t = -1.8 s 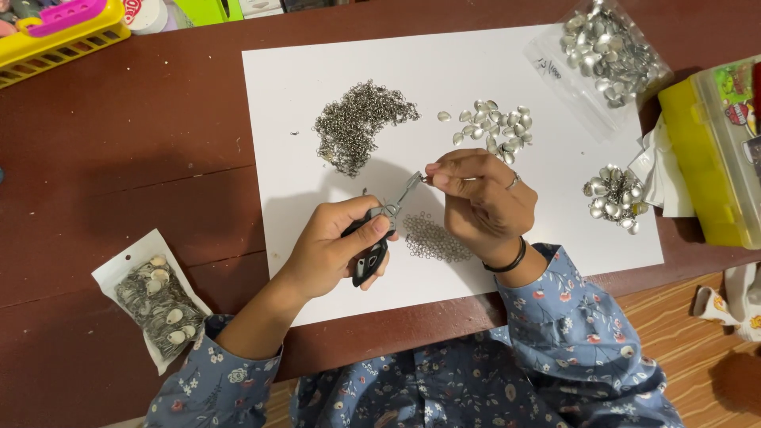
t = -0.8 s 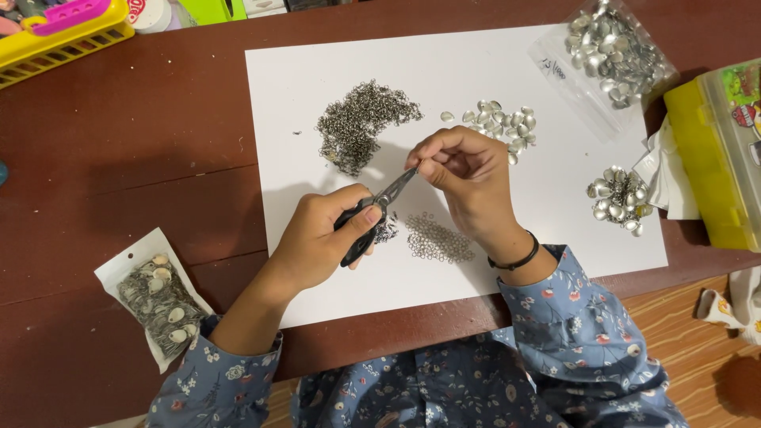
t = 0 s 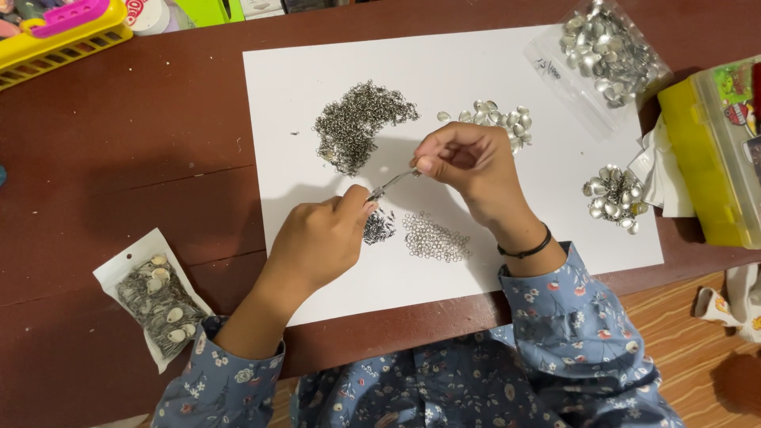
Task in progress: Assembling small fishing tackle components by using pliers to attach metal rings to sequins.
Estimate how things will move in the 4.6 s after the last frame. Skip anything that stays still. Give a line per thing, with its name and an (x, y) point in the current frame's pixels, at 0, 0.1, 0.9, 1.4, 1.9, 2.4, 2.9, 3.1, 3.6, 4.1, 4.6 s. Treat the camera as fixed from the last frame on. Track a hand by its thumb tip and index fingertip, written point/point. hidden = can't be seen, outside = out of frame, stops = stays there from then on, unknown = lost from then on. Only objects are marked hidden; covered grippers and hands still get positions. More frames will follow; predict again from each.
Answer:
black-handled pliers: (369, 200) (369, 196) (373, 195) (371, 198) (376, 194) (377, 194) (376, 193) (374, 196) (380, 194) (414, 191) (540, 197)
silver sequin with metal ring: (417, 171) (418, 167) (418, 167) (416, 169) (421, 167) (421, 167) (418, 169) (415, 171) (416, 175) (436, 191) (568, 202)
left hand: (362, 204)/(361, 207) (341, 206)/(356, 205) (365, 202)/(361, 209) (366, 206)/(361, 210) (358, 201)/(364, 207) (355, 201)/(363, 199) (355, 200)/(359, 199) (362, 206)/(358, 209) (350, 201)/(365, 196) (420, 195)/(407, 207) (546, 205)/(525, 212)
right hand: (411, 165)/(418, 153) (414, 170)/(413, 156) (415, 165)/(410, 164) (412, 167)/(406, 164) (418, 164)/(410, 163) (422, 165)/(410, 161) (419, 168)/(410, 163) (412, 167)/(406, 166) (412, 170)/(402, 165) (427, 184)/(427, 182) (572, 194)/(570, 190)

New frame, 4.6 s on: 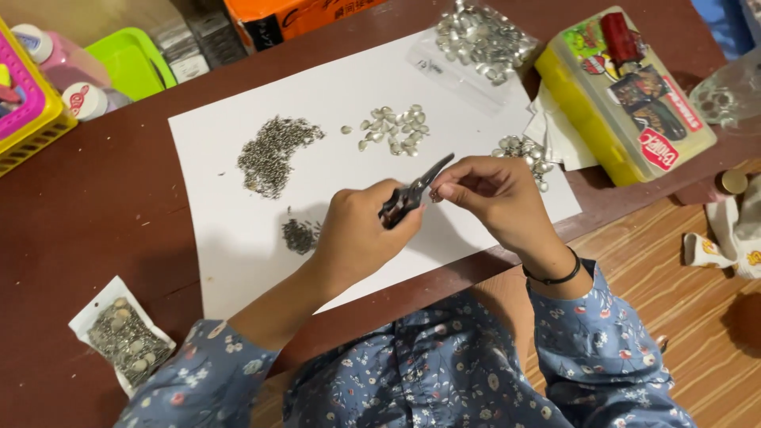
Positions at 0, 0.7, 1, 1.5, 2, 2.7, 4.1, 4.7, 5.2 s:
black-handled pliers: (408, 197) (432, 206) (431, 190) (261, 195) (258, 201) (270, 201) (294, 205) (293, 211) (298, 210)
silver sequin with metal ring: (435, 196) (538, 165) hidden hidden hidden hidden hidden hidden hidden
left hand: (415, 203)/(400, 213) (442, 223)/(426, 231) (441, 210)/(439, 213) (279, 203)/(279, 210) (278, 207)/(280, 212) (272, 204)/(284, 201) (291, 211)/(298, 205) (291, 214)/(304, 230) (295, 215)/(306, 231)
right hand: (436, 188)/(434, 186) (544, 161)/(540, 152) (526, 156)/(521, 141) (342, 187)/(338, 169) (322, 162)/(313, 158) (312, 158)/(306, 156) (300, 168)/(303, 165) (363, 153)/(365, 135) (425, 151)/(419, 140)

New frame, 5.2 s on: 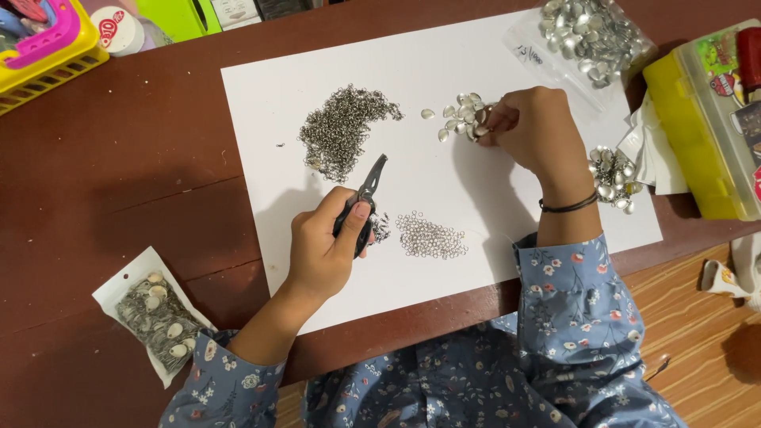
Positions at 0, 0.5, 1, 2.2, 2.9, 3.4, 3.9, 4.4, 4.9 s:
black-handled pliers: (363, 197) (362, 199) (363, 201) (366, 220) (371, 224) stops
small metal ring: (385, 156) (386, 157) (386, 159) (393, 182) (396, 185) (400, 188) stops
silver oval sequin: hidden (468, 124) (479, 112) (397, 186) (403, 189) (405, 193) stops
left hand: (360, 204)/(368, 222) (360, 205)/(368, 223) (361, 209)/(364, 222) (364, 223)/(372, 241) (368, 227)/(377, 248) (371, 232)/(379, 258) (374, 236)/(380, 264) (370, 233)/(377, 254) (365, 232)/(371, 253)
right hand: (493, 139)/(489, 126) (478, 131)/(477, 117) (489, 109)/(482, 109) (404, 178)/(408, 191) (406, 178)/(413, 190) (414, 181)/(416, 201) (413, 188)/(413, 206) (425, 190)/(419, 204) (420, 187)/(417, 207)

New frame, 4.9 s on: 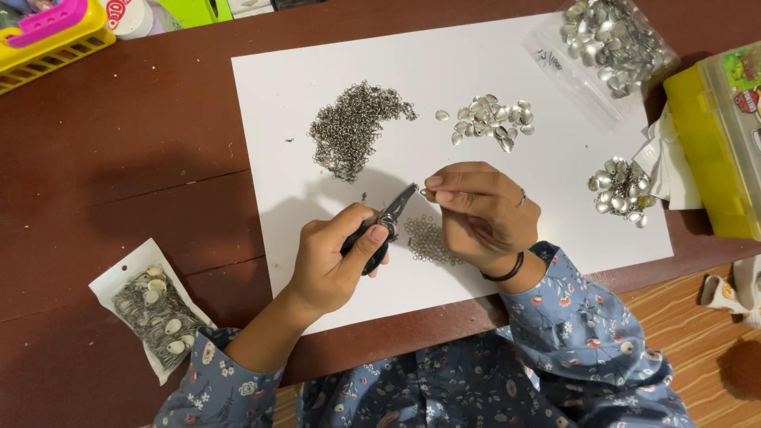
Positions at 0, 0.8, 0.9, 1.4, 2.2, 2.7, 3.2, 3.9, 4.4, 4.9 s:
black-handled pliers: (385, 222) (383, 226) (383, 226) (381, 216) (375, 212) (372, 204) stops
silver oval sequin: (426, 193) (427, 196) (427, 196) (421, 179) (413, 168) (420, 171) (409, 172) stops
left hand: (379, 226)/(385, 248) (376, 227)/(383, 248) (376, 227)/(384, 248) (376, 222)/(380, 246) (371, 217)/(375, 243) (366, 208)/(369, 202) (365, 215)/(364, 210) (360, 217)/(360, 210) (349, 217)/(356, 208) (335, 221)/(352, 200)
right hand: (439, 182)/(436, 202) (440, 181)/(435, 203) (439, 180)/(436, 204) (421, 172)/(428, 168) (410, 167)/(412, 157) stops

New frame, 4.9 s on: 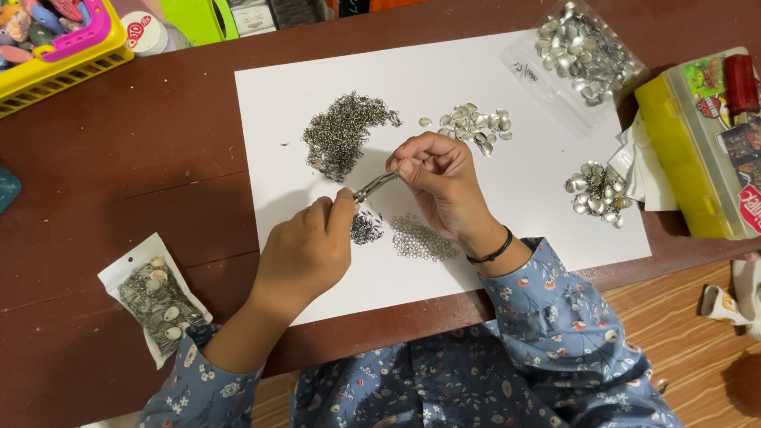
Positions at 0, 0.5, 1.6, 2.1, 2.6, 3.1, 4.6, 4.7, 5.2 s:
black-handled pliers: (357, 197) (353, 199) (349, 198) (350, 200) (352, 195) (350, 197) (425, 188) (467, 184) (626, 163)
small metal ring: (396, 174) (391, 175) (388, 174) (392, 171) (393, 168) (392, 175) (456, 192) (500, 190) hidden
silver oval sequin: (401, 169) (396, 169) (393, 170) (396, 167) (398, 166) (395, 175) (460, 194) (502, 193) hidden
left hand: (328, 213)/(344, 194) (319, 209)/(335, 198) (311, 218)/(331, 208) (333, 215)/(331, 224) (324, 217)/(334, 214) (306, 212)/(330, 196) (439, 197)/(417, 217) (476, 198)/(451, 207) (623, 179)/(607, 180)
right hand: (398, 164)/(400, 154) (394, 165)/(399, 157) (386, 166)/(381, 170) (394, 165)/(388, 166) (394, 165)/(384, 157) (393, 174)/(383, 171) (460, 184)/(458, 182) (500, 185)/(500, 183) (645, 185)/(647, 172)

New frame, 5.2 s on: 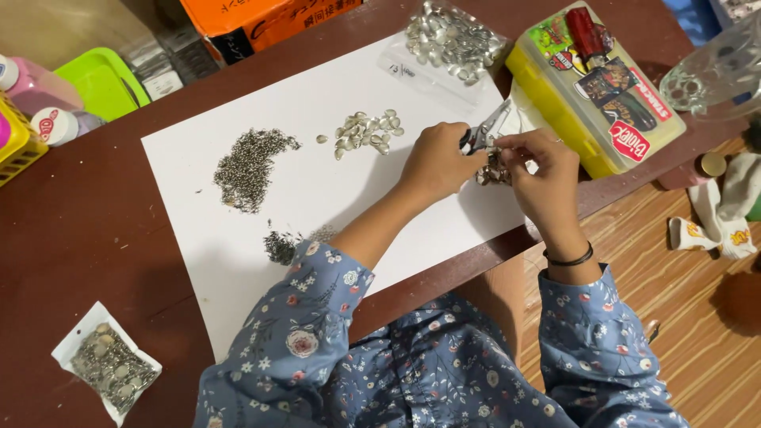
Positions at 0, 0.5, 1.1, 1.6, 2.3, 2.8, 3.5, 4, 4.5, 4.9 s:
black-handled pliers: (476, 139) (262, 159) (259, 168) (253, 174) (225, 169) (230, 164) (256, 197) (267, 211) stops
small metal ring: hidden hidden hidden hidden (277, 161) (265, 173) (281, 173) (279, 169) (279, 176) (281, 177)
left hand: (478, 154)/(467, 158) (264, 175)/(258, 181) (265, 186)/(258, 187) (260, 185)/(254, 195) (246, 180)/(250, 199) (254, 171)/(259, 181) (256, 203)/(271, 201) (263, 219)/(273, 207) stops
right hand: (503, 153)/(498, 142) (370, 179)/(362, 165) (299, 160)/(294, 156) (294, 161)/(292, 158) (283, 163)/(274, 157) (264, 180)/(257, 164) (282, 172)/(284, 163) (285, 165)/(288, 160) (282, 178)/(286, 171) (281, 179)/(289, 173)

